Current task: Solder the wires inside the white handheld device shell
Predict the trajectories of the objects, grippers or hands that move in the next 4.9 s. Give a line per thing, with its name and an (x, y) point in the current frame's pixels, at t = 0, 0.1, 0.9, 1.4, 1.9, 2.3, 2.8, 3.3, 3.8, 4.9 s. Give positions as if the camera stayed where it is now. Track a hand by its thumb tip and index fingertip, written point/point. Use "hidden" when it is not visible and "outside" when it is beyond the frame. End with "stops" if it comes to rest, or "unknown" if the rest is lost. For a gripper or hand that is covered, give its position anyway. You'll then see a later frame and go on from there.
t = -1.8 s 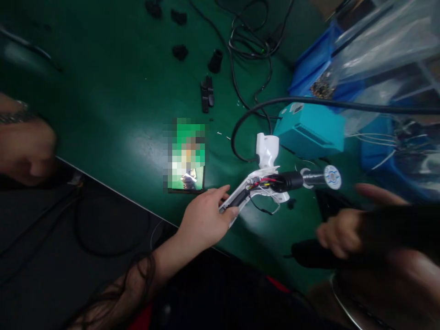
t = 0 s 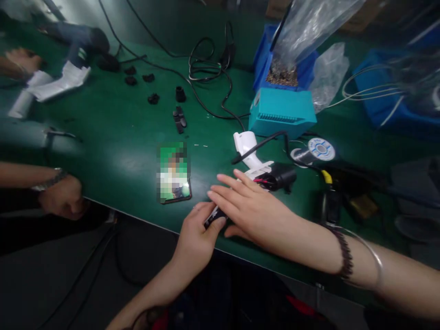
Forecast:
white device shell with wires and black barrel: (253, 182) (249, 179) (244, 190) (247, 186) (244, 180) (262, 203) (290, 215) (270, 198) (236, 198) (219, 226)
left hand: (221, 216)/(224, 208) (221, 218)/(222, 210) (231, 222)/(221, 217) (228, 219)/(223, 217) (201, 225)/(206, 224) (196, 257)/(207, 241) (224, 259)/(219, 235) (225, 261)/(221, 237) (205, 243)/(209, 239) (208, 255)/(213, 242)
right hand: (225, 220)/(213, 194) (217, 223)/(203, 200) (222, 216)/(216, 221) (222, 213)/(215, 217) (228, 248)/(219, 235) (204, 271)/(197, 254) (220, 261)/(224, 231) (225, 241)/(235, 211) (209, 222)/(216, 220) (206, 224)/(205, 230)

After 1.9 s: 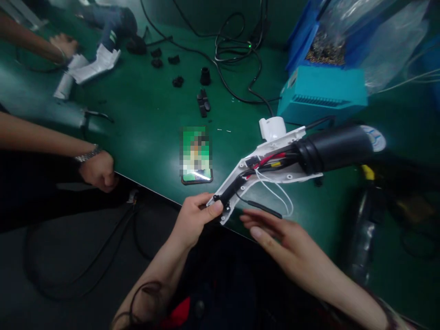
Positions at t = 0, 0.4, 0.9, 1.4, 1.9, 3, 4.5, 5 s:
white device shell with wires and black barrel: (275, 161) (297, 184) (330, 199) (304, 182) (262, 181) (239, 208) (247, 173) (251, 176)
black electric screwdriver: (360, 234) (360, 234) (360, 234) (360, 234) (360, 234) (360, 234) outside (427, 105)
left hand: (226, 202)/(227, 204) (223, 229)/(230, 218) (247, 237)/(242, 215) (245, 241)/(240, 220) (226, 221)/(228, 220) (228, 233)/(233, 222) (221, 207)/(224, 199) (223, 211)/(225, 202)
right hand: (253, 227)/(242, 216) (229, 244)/(222, 227) (245, 238)/(249, 210) (250, 220)/(261, 193) (232, 201)/(238, 203) (226, 206)/(224, 212) outside unknown

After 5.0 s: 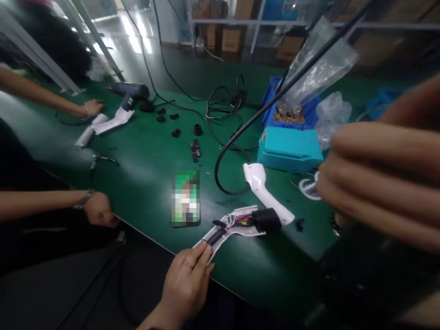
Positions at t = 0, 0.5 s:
black electric screwdriver: (335, 206) (235, 126)

